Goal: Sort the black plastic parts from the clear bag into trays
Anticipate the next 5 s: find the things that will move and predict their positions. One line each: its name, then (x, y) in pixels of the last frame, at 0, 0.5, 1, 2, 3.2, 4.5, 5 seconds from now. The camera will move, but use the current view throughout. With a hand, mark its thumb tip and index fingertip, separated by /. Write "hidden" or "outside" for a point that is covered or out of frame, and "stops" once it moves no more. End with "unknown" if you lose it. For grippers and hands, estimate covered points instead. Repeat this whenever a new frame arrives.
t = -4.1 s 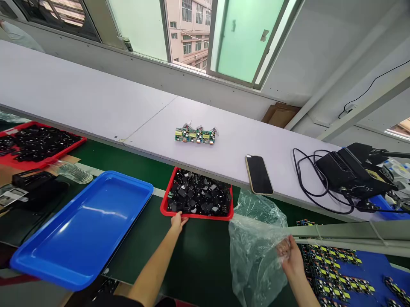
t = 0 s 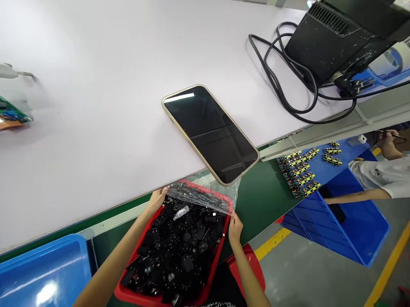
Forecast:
clear plastic bag: (205, 189) (175, 189) (160, 192) (160, 192) (159, 195) (160, 201) (161, 200)
pile of black plastic parts: (178, 247) (178, 247) (178, 247) (163, 294) (164, 278) (169, 264) (169, 264)
left hand: (169, 185)/(173, 184) (131, 200)/(139, 197) (125, 230)/(128, 233) (155, 220)/(159, 216) (157, 211)/(161, 205) (120, 224)/(123, 219) unknown
right hand: (232, 215)/(229, 211) (215, 201)/(212, 196) (206, 195)/(202, 192) (181, 259)/(183, 236) (161, 199)/(160, 187) (187, 210)/(190, 194) (209, 205)/(208, 198)

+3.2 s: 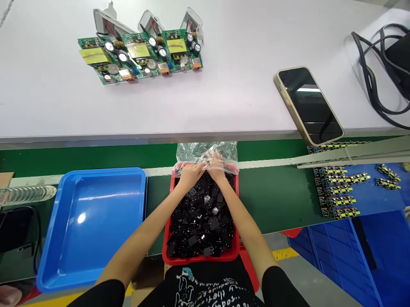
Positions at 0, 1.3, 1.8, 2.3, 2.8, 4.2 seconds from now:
clear plastic bag: (206, 157) (204, 163) (204, 163) (204, 163) (201, 163) (194, 163)
left hand: (202, 168)/(204, 165) (173, 168)/(174, 167) unknown
right hand: (205, 161)/(206, 152) (223, 178)/(228, 166) (241, 181)/(240, 176) (239, 171)/(235, 173) (235, 165)/(230, 162) (227, 183)/(226, 179)

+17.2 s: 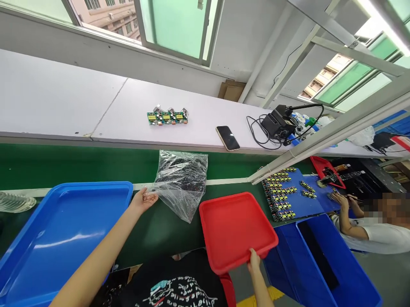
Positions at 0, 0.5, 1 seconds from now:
red plastic tray: (236, 229) (230, 213) (229, 212)
right hand: (246, 239)/(244, 241) (213, 230)/(214, 236) (191, 173)/(192, 180)

